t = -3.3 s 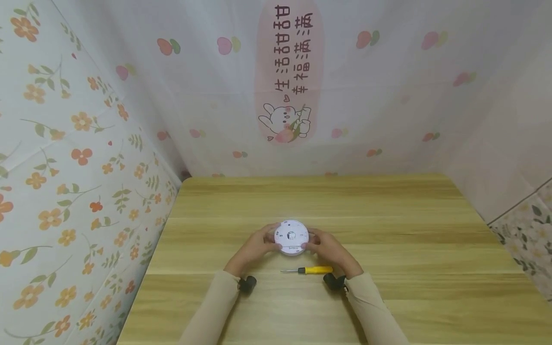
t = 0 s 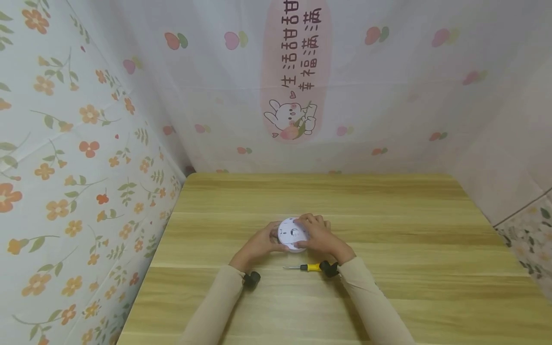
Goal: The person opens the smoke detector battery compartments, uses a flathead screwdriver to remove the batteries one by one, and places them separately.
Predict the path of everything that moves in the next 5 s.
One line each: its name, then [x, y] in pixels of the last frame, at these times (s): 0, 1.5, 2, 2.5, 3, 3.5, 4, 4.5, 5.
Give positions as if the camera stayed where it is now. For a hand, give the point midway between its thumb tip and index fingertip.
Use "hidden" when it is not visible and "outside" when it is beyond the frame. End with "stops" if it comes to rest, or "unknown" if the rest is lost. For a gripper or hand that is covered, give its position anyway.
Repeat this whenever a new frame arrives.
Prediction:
white mounting plate cover: [294, 232] [305, 229] [330, 234] [348, 242] [355, 243] stops
right hand: [297, 234] [309, 232] [335, 235] [354, 242] [360, 244] [359, 245] [353, 238] [331, 245] [311, 266]

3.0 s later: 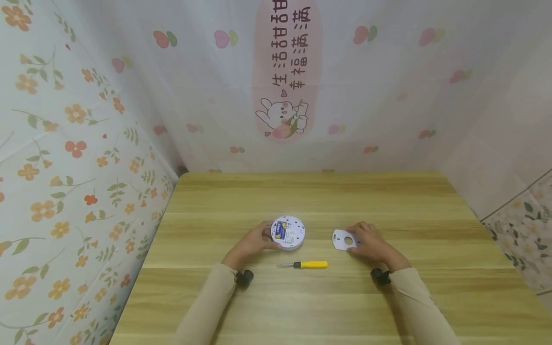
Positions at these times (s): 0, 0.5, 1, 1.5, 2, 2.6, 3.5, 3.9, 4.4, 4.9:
yellow-handled screwdriver: [304, 265] [304, 265] [304, 265] [304, 265] [304, 265] [302, 265] [307, 245] [302, 238] [298, 232] [291, 232]
right hand: [352, 241] [351, 241] [345, 235] [324, 242] [304, 263] [301, 270] [306, 248] [300, 242] [297, 238] [297, 239]

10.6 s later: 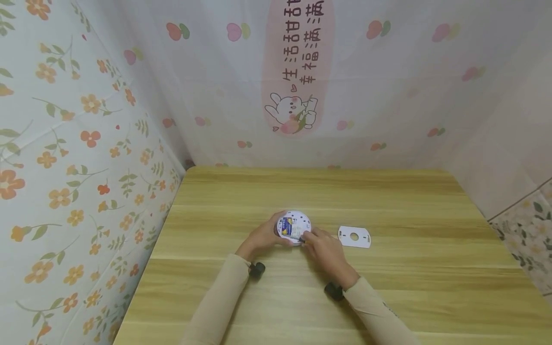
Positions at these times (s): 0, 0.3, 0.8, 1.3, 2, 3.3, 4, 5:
yellow-handled screwdriver: [304, 240] [304, 239] [305, 236] [303, 233] [306, 237] [311, 235] [311, 221] [309, 218]
right hand: [306, 243] [305, 243] [307, 239] [305, 236] [307, 241] [309, 237] [313, 222] [310, 220]

